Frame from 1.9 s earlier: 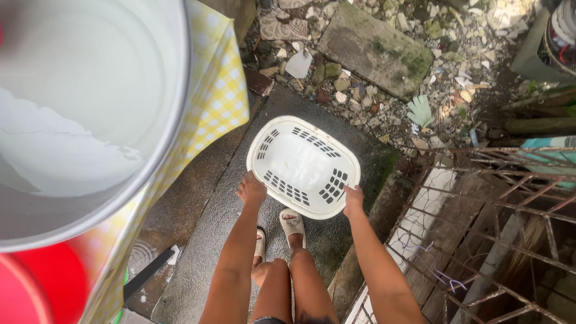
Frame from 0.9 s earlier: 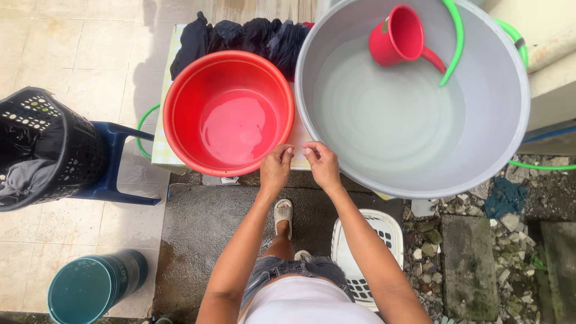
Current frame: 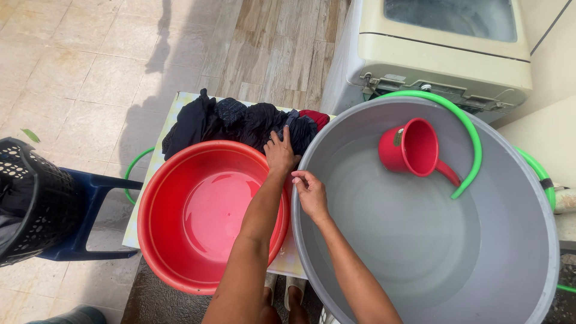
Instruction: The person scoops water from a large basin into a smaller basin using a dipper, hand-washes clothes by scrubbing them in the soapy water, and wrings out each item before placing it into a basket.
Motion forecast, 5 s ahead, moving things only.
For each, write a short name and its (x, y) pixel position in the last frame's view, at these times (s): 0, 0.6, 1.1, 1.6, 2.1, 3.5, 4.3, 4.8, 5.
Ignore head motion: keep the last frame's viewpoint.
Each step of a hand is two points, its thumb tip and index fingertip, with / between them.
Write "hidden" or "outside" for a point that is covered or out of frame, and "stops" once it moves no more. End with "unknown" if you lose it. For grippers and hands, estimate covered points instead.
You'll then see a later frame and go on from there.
dark navy garment: (297, 131) (237, 104) (201, 198) (226, 208) (226, 208) (230, 218) (192, 211) (219, 220) (219, 220)
red plastic water dipper: (409, 148) (409, 148) (409, 148) (409, 148) (386, 166) (300, 191) (259, 180) (412, 212) (420, 230)
left hand: (300, 154)/(285, 123) (215, 117)/(210, 104) (195, 204)/(190, 194) (366, 189)/(361, 167) (361, 203)/(351, 186) (246, 203)/(239, 189) (225, 224)/(223, 216) (318, 222)/(308, 197) (327, 230)/(309, 199)
right hand: (296, 178)/(293, 174) (269, 177)/(267, 172) (252, 197)/(252, 192) (385, 173)/(395, 163) (396, 189)/(419, 178) (288, 239)/(292, 233) (269, 236)/(275, 229) (383, 246)/(394, 242) (393, 261)/(403, 255)

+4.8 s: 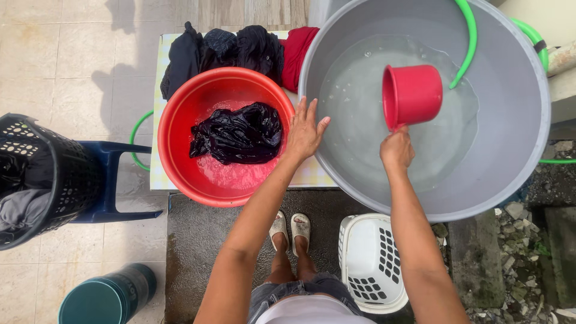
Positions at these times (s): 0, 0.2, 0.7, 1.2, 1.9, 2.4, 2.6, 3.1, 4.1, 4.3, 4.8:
dark navy garment: (238, 134) (238, 134) (238, 134) (226, 137) (226, 133) (231, 133) stops
red plastic water dipper: (412, 95) (422, 117) (341, 113) (302, 81) (278, 89) (448, 130) (408, 125) (342, 108) (311, 69) (377, 67) (377, 62)
left hand: (328, 118)/(314, 99) (336, 126)/(316, 104) (303, 110)/(291, 97) (239, 126)/(241, 127) (244, 115)/(242, 113) (338, 116)/(325, 101) (335, 114)/(323, 100) (303, 102)/(293, 91) (268, 106)/(252, 100) (311, 113)/(294, 97) (314, 129)/(309, 105)
right hand: (389, 134)/(398, 129) (400, 151)/(408, 145) (341, 146)/(344, 147) (300, 131)/(310, 124) (292, 137)/(298, 135) (422, 162)/(433, 158) (391, 157)/(399, 152) (342, 147)/(343, 147) (312, 125)/(320, 117) (361, 107)/(372, 102) (355, 87)/(354, 88)

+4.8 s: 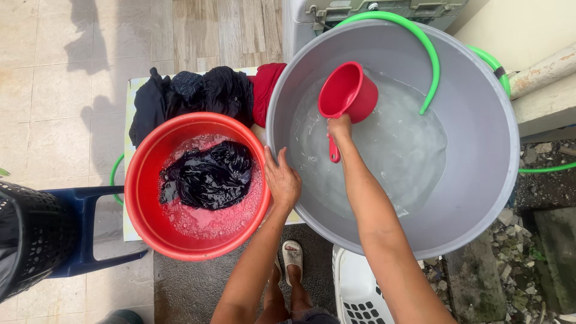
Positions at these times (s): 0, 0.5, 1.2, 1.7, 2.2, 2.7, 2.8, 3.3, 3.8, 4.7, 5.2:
red plastic water dipper: (348, 93) (355, 85) (345, 93) (338, 96) (334, 100) (250, 163) (215, 181) (81, 259) (83, 240) (379, 155) (314, 145)
left hand: (289, 170)/(282, 148) (289, 170)/(282, 146) (292, 172)/(282, 148) (291, 172)/(282, 147) (295, 167)/(283, 145) (223, 198)/(229, 190) (205, 222)/(211, 215) (141, 250)/(139, 244) (103, 263)/(108, 252) (313, 192)/(301, 175) (246, 183)/(233, 161)
right hand: (329, 119)/(328, 121) (335, 108)/(337, 106) (324, 118)/(329, 117) (317, 121)/(323, 119) (328, 141)/(330, 140) (274, 214)/(272, 198) (246, 229)/(246, 208) (134, 272)/(133, 262) (126, 270)/(127, 263) (361, 174)/(370, 178) (314, 181)/(314, 183)

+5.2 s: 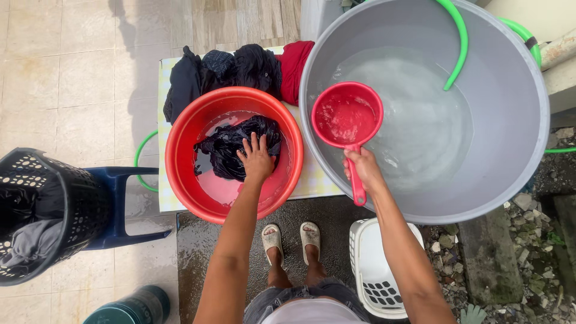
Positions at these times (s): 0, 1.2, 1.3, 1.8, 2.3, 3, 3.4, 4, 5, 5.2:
red plastic water dipper: (347, 115) (367, 97) (416, 114) (400, 139) (332, 105) (258, 110) (442, 131) (351, 125) (227, 117) (272, 86)
left hand: (274, 157)/(262, 135) (295, 124)/(284, 116) (320, 128)/(306, 112) (341, 139)/(329, 118) (278, 116)/(274, 107) (270, 123)/(270, 115) (327, 123)/(314, 107) (314, 118)/(302, 103) (242, 129)/(245, 128) (246, 113)/(243, 109)
right hand: (347, 151)/(346, 153) (352, 148)/(362, 144) (390, 153)/(400, 152) (380, 164)/(389, 162) (329, 146)/(329, 146) (289, 149)/(288, 145) (413, 163)/(425, 158) (347, 151)/(353, 148) (266, 151)/(266, 148) (290, 139)/(295, 133)

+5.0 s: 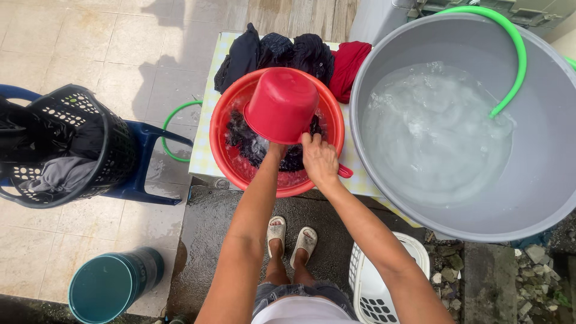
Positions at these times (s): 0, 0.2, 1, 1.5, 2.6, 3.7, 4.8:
red plastic water dipper: (282, 105) (333, 84) (433, 159) (380, 102) (484, 146) (379, 100) (492, 153)
left hand: (286, 122)/(287, 122) (298, 106)/(292, 103) (391, 136)/(380, 121) (337, 110)/(326, 101) (403, 124)/(394, 107) (326, 104)/(316, 95) (400, 134)/(389, 114)
right hand: (311, 145)/(311, 142) (338, 138)/(343, 132) (406, 178)/(417, 178) (368, 142)/(368, 142) (448, 177)/(459, 176) (362, 139)/(364, 139) (456, 183)/(467, 180)

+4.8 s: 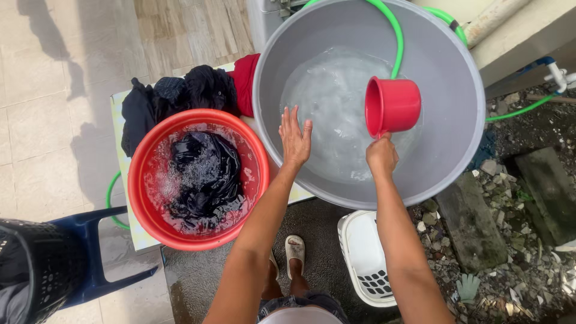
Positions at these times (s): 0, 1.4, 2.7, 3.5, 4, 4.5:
dark navy garment: (203, 176) (203, 176) (205, 179) (222, 192) (205, 195) (218, 205)
red plastic water dipper: (392, 106) (218, 119) (290, 108) stops
left hand: (309, 121)/(295, 106) (193, 138)/(196, 137) (184, 167)/(162, 157) (208, 167)/(202, 168) (187, 185)/(181, 183) (234, 196)/(219, 176)
right hand: (378, 142)/(386, 136) (247, 154)/(254, 145) (214, 198)/(208, 153) (224, 191)/(229, 184) (220, 213)/(228, 177) (220, 199)/(230, 171)

